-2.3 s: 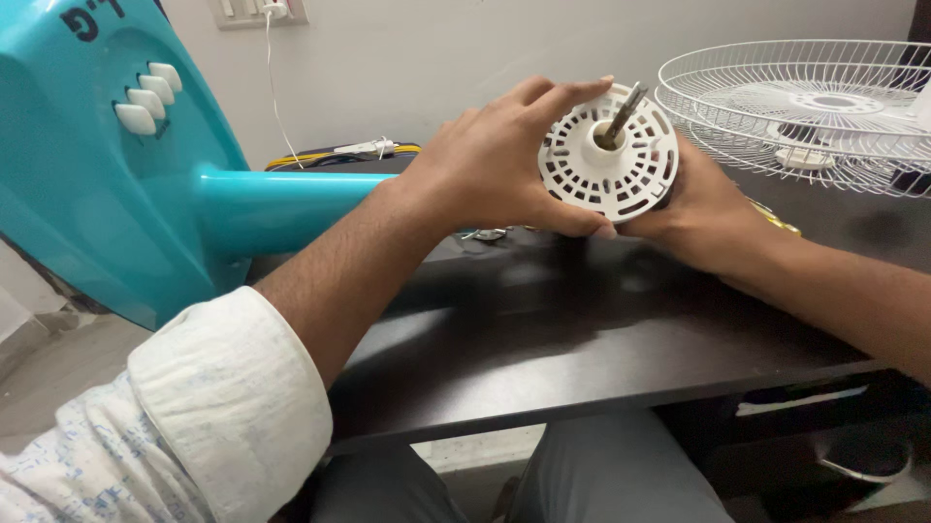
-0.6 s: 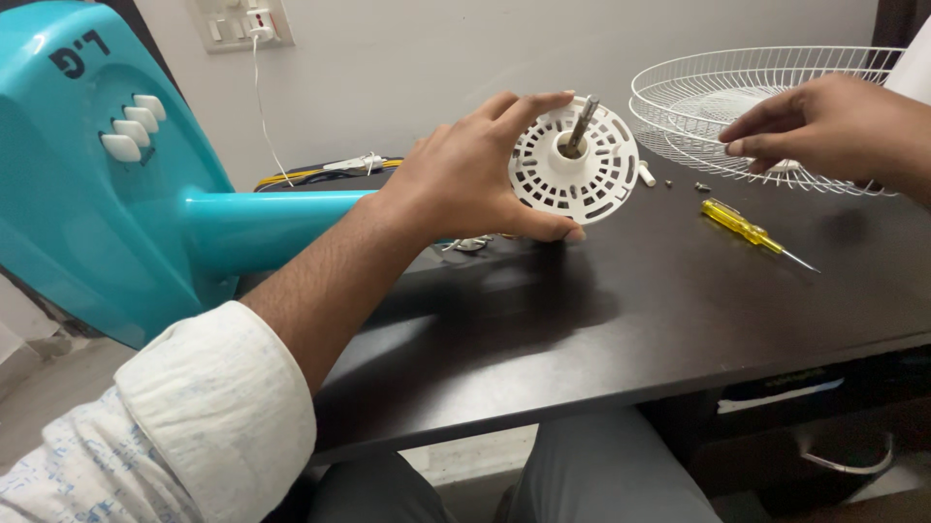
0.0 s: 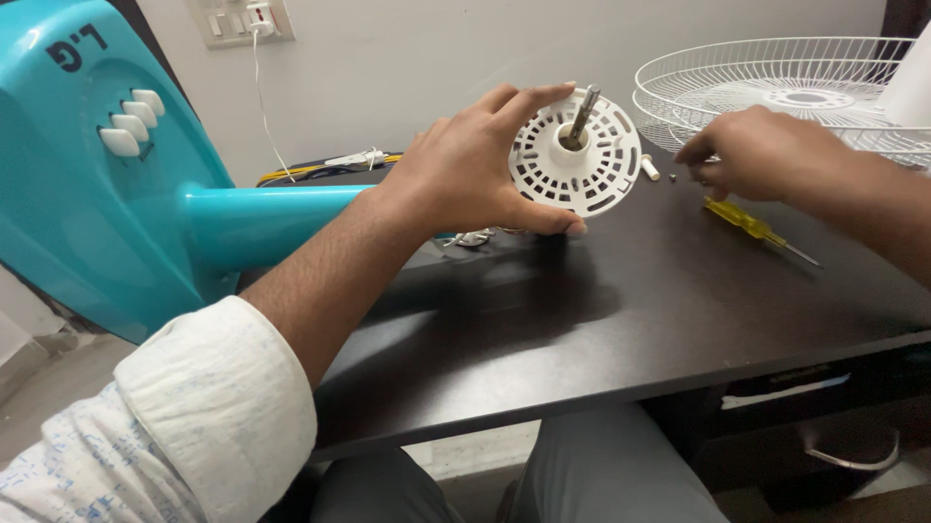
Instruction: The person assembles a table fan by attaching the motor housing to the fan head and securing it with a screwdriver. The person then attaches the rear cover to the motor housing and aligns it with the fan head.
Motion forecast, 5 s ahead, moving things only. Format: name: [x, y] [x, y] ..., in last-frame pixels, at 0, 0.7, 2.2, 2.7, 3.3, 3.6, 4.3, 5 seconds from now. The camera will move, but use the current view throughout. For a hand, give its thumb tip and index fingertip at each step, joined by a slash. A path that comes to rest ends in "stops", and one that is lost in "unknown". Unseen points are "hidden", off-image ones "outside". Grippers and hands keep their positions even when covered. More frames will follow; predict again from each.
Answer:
small metal screw: [673, 177] [663, 189] [569, 116] [560, 116] [558, 120] [556, 121] [554, 118] [562, 119]
right hand: [705, 176]/[691, 162] [668, 191]/[667, 184] [590, 126]/[576, 104] [591, 122]/[578, 103] [588, 135]/[570, 110] [584, 136]/[566, 109] [581, 131]/[569, 103] [587, 135]/[572, 101]

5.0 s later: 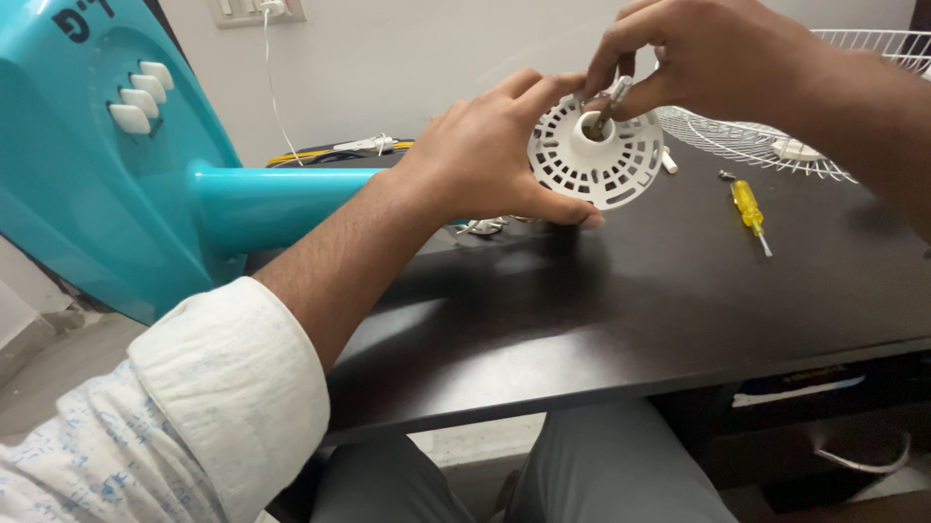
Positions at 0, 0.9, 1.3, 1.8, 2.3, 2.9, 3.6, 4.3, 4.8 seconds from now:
teal table fan body: [164, 185] [162, 186] [164, 186] [165, 185] [163, 188] [170, 191] [136, 172] [161, 181] [165, 182]
right hand: [608, 122]/[594, 87] [610, 123]/[589, 98] [619, 123]/[587, 99] [621, 125]/[587, 102] [620, 128]/[587, 102] [611, 127]/[584, 104] [585, 102]/[578, 87] [584, 113]/[569, 104] [592, 113]/[574, 97]

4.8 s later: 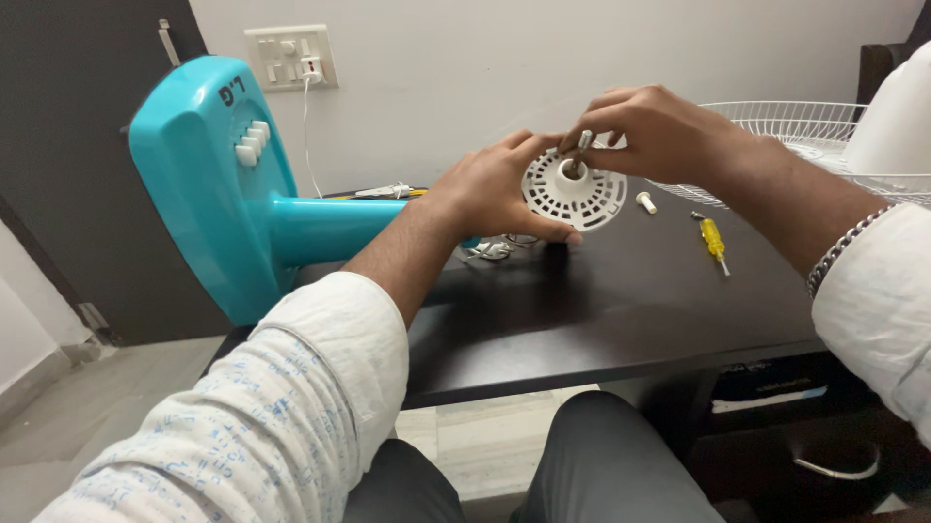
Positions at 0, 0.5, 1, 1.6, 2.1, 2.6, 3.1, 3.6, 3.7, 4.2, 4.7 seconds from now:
small metal screw: [697, 215] [697, 215] [697, 215] [697, 215] [697, 215] [697, 215] [697, 215] [663, 236] [664, 237] [667, 241] [664, 248]
right hand: [579, 160]/[564, 148] [574, 160]/[561, 147] [582, 130]/[584, 120] [739, 168]/[738, 166] [671, 233]/[686, 212] [675, 233]/[654, 226] [691, 230]/[680, 207] [676, 239]/[659, 234] [675, 239]/[658, 235] [673, 242]/[659, 237] [673, 254]/[670, 246]

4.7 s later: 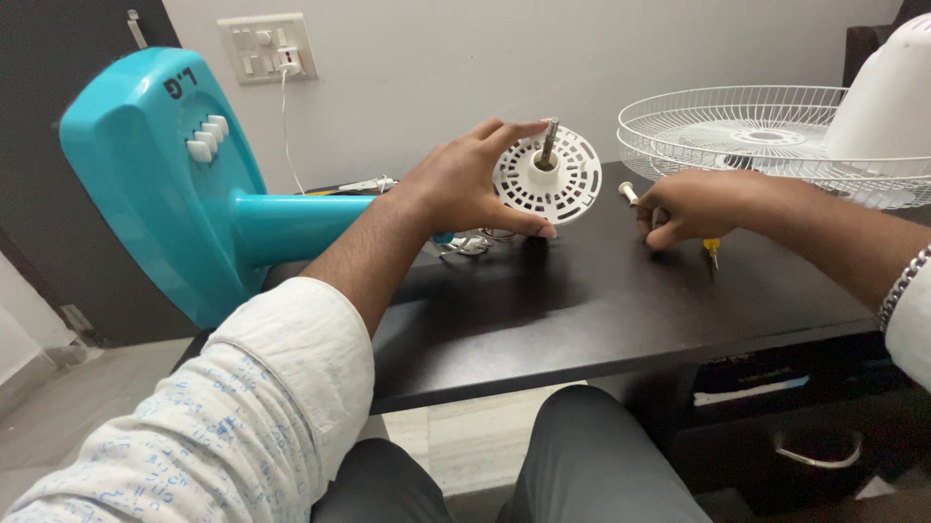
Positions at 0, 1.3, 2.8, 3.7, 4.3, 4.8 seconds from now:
small metal screw: [646, 240] [514, 179] [503, 193] [520, 191] [525, 193] [533, 191]
right hand: [658, 244]/[656, 236] [560, 200]/[567, 183] [562, 212]/[568, 189] [565, 204]/[574, 192] [567, 201]/[574, 187] [567, 206]/[568, 192]

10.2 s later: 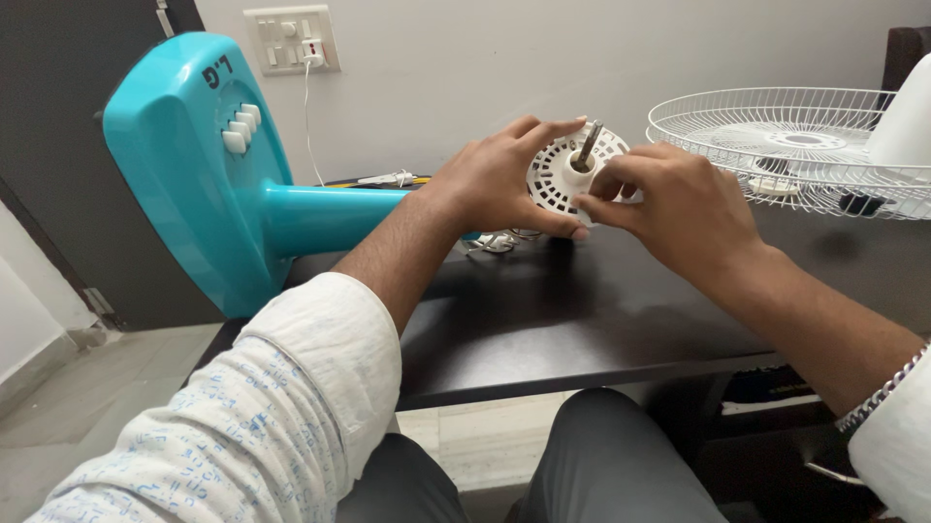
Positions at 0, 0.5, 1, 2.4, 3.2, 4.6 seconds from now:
right hand: [579, 208]/[596, 196] [583, 205]/[601, 197] [580, 206]/[599, 196] [585, 220]/[590, 200] [694, 138]/[702, 132] [680, 214]/[662, 210]

